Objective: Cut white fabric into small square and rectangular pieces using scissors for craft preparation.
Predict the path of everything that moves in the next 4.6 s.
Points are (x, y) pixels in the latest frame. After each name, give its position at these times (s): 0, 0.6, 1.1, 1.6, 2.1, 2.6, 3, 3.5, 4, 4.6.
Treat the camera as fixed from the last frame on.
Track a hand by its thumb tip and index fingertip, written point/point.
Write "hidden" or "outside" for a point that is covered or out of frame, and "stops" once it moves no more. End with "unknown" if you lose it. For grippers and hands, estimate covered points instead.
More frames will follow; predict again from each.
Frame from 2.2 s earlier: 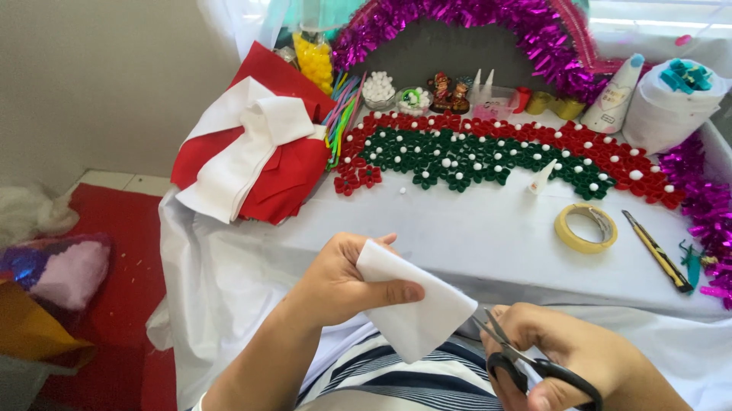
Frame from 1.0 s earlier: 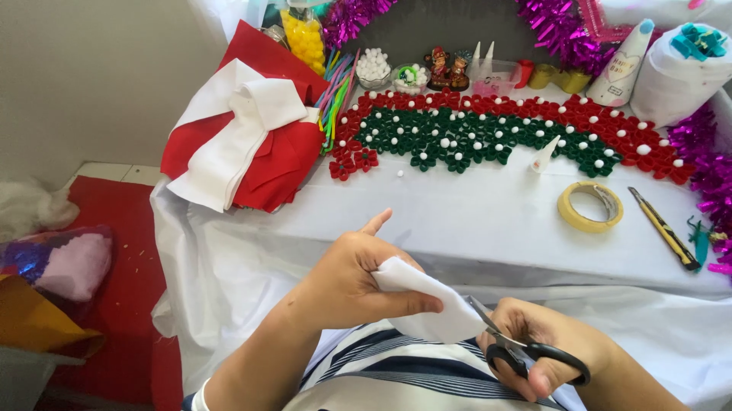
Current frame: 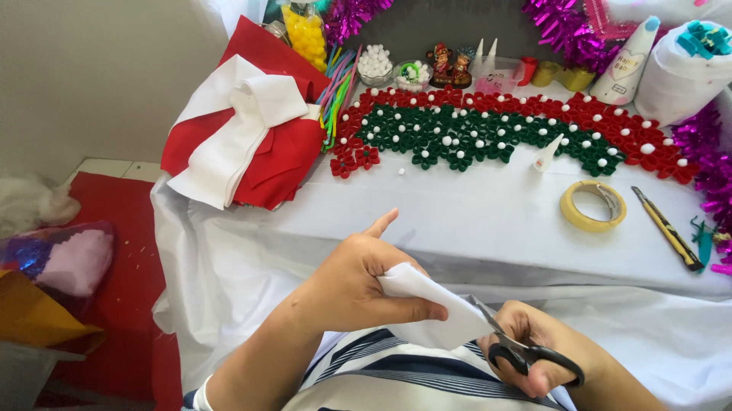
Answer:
black-handled scissors: (515, 347) (512, 348) (510, 350) (498, 353) (493, 351) (485, 340) (478, 333) (533, 294) (534, 279) (518, 260)
folded white fabric piece: (435, 308) (436, 311) (447, 323) (440, 336) (437, 344) (435, 345) (435, 357) (217, 138) (182, 151) (182, 151)
folded white fabric piece: hidden hidden hidden hidden hidden hidden hidden hidden (164, 90) (223, 106)
left hand: (433, 315)/(423, 302) (434, 316)/(426, 304) (444, 327)/(440, 317) (443, 341)/(445, 317) (443, 345)/(440, 329) (440, 348)/(445, 328) (441, 362)/(420, 337) (232, 114)/(204, 91) (135, 89)/(120, 38) (163, 80)/(166, 43)
right hand: (537, 381)/(521, 375) (534, 382)/(507, 361) (530, 383)/(491, 339) (519, 382)/(484, 350) (512, 383)/(477, 340) (511, 371)/(485, 344) (500, 352)/(465, 348) (555, 289)/(518, 340) (548, 279)/(490, 287) (510, 260)/(479, 253)

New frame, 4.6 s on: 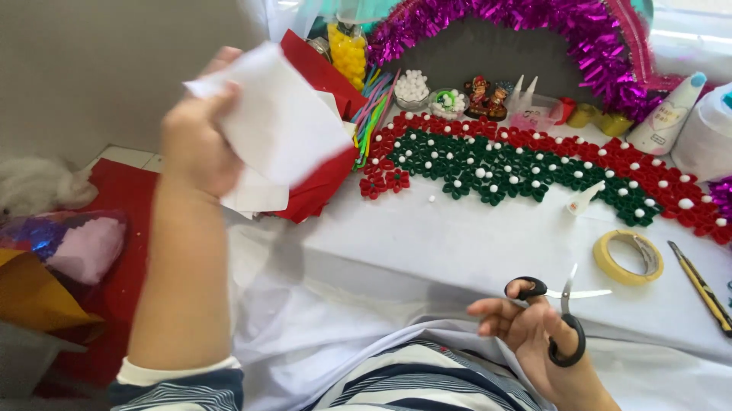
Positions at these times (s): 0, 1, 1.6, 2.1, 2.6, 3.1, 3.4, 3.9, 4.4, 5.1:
black-handled scissors: (558, 308) (581, 285) (566, 289) (611, 322) (609, 329) (616, 329) (573, 301) (589, 292) (576, 295) (591, 300)
folded white fabric piece: (256, 192) (256, 192) (256, 192) (256, 192) (256, 192) (256, 192) (256, 192) (274, 158) (268, 155) (389, 239)
folded white fabric piece: (274, 116) (491, 299) (501, 280) (523, 303) (513, 317) (518, 307) (470, 271) (301, 105) stops
left hand: (227, 88)/(234, 52) (437, 274)/(468, 262) (441, 264)/(460, 216) (483, 307)/(467, 270) (488, 308)/(475, 255) (486, 308)/(461, 231) (424, 261)/(430, 213) (291, 187)/(280, 154) (284, 198)/(279, 182) (340, 226)/(348, 208)
right hand: (552, 308)/(513, 294) (522, 289)/(542, 265) (503, 294)/(547, 279) (535, 318)/(589, 288) (529, 338)/(574, 295) (538, 313)/(595, 300) (520, 304)/(550, 281) (543, 291)/(560, 278) (529, 298)/(546, 282) (520, 318)/(557, 270)

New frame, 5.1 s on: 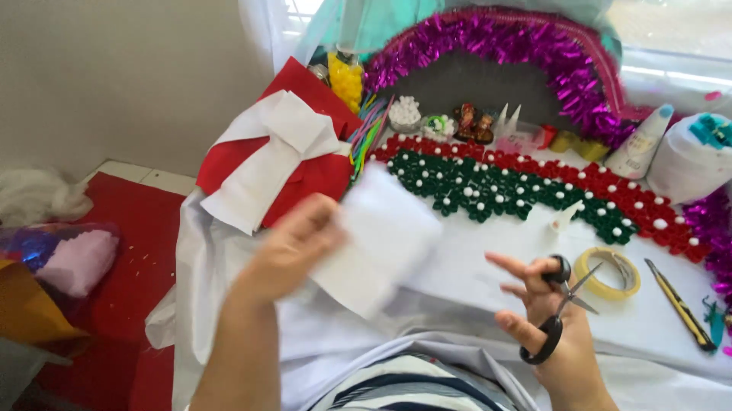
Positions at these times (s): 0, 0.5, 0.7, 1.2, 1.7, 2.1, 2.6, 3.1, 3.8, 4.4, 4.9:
black-handled scissors: (562, 304) (557, 319) (552, 328) (556, 336) (610, 338) (621, 358) (615, 354) (611, 374) (609, 341) (624, 334) (578, 338)
folded white fabric piece: (375, 242) (511, 313) (510, 314) (510, 322) (497, 337) (506, 356) (508, 365) (500, 361) (511, 324) (538, 331) (487, 297)
left hand: (334, 239)/(341, 223) (473, 332)/(454, 249) (477, 312)/(473, 281) (472, 303)/(472, 301) (481, 345)/(463, 269) (476, 332)/(468, 322) (479, 340)/(483, 320) (476, 345)/(471, 336) (485, 331)/(414, 248) (500, 351)/(516, 328) (464, 323)/(457, 282)
right hand: (500, 323)/(532, 277) (501, 319)/(508, 291) (493, 326)/(517, 296) (488, 337)/(541, 298) (531, 334)/(589, 313) (527, 338)/(603, 319) (520, 348)/(590, 316) (508, 365)/(588, 332) (528, 318)/(588, 309) (549, 313)/(598, 300) (536, 371)/(513, 297)

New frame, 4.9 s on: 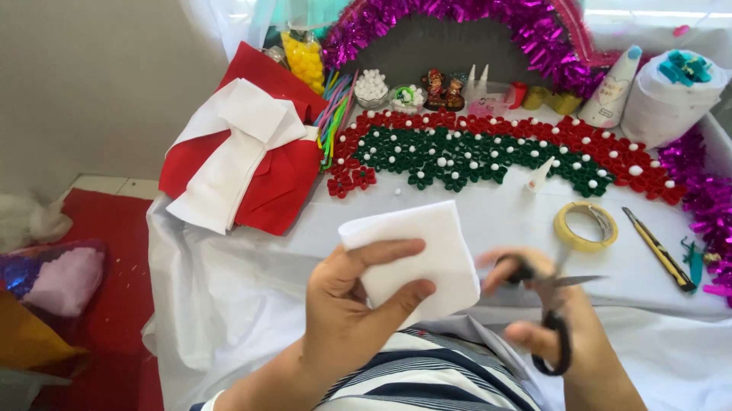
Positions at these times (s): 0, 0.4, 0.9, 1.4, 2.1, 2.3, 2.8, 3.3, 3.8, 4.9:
black-handled scissors: (550, 297) (551, 310) (578, 336) (585, 328) (617, 296) (616, 289) (521, 322) (494, 326) (492, 321) (548, 302)
folded white fabric piece: (414, 263) (422, 271) (426, 273) (432, 282) (457, 294) (456, 294) (428, 279) (427, 284) (425, 284) (436, 310)
left hand: (427, 293)/(417, 252) (435, 301)/(426, 268) (444, 301)/(434, 264) (448, 299)/(438, 272) (466, 315)/(476, 297) (463, 316)/(472, 287) (439, 299)/(433, 263) (438, 302)/(433, 272) (438, 301)/(433, 271) (433, 334)/(458, 311)
right hand: (507, 334)/(487, 262) (478, 336)/(509, 291) (484, 315)/(555, 285) (481, 328)/(548, 283) (497, 266)/(566, 253) (499, 270)/(573, 250) (478, 350)/(481, 294) (469, 345)/(481, 328) (469, 343)/(499, 333) (546, 333)/(579, 313)

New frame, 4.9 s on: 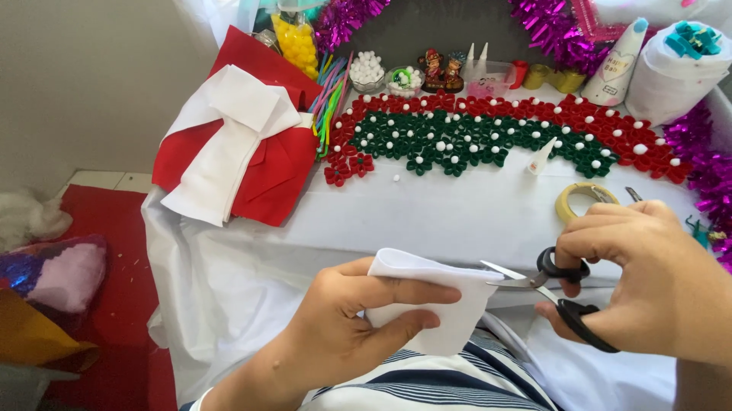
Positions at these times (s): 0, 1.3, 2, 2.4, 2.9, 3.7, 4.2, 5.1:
black-handled scissors: (547, 288) (539, 290) (541, 289) (534, 286) (507, 287) (539, 257) (484, 277) (473, 275)
folded white fabric piece: (430, 300) (431, 301) (431, 301) (438, 304) (442, 302) (423, 279) (400, 236) (403, 230)
left hand: (427, 325)/(452, 300) (422, 327)/(451, 304) (427, 326)/(452, 304) (424, 328)/(456, 307) (424, 327)/(458, 306) (424, 303)/(440, 268) (410, 257)/(396, 215) (413, 250)/(400, 211)
right hand: (545, 319)/(578, 298) (546, 319)/(583, 301) (549, 316)/(588, 295) (530, 318)/(566, 299) (513, 315)/(548, 297) (506, 312)/(483, 213) (475, 324)/(482, 308) (452, 310)/(480, 296)

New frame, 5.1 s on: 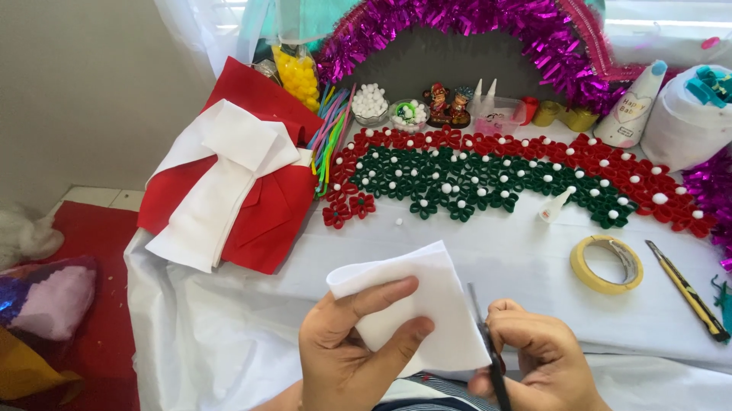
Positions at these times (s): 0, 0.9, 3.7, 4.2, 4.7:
black-handled scissors: (489, 348) (541, 333) hidden hidden hidden
folded white fabric piece: (414, 307) (415, 309) hidden (365, 329) (506, 293)
right hand: (467, 389)/(498, 375) (527, 369)/(506, 354) unknown

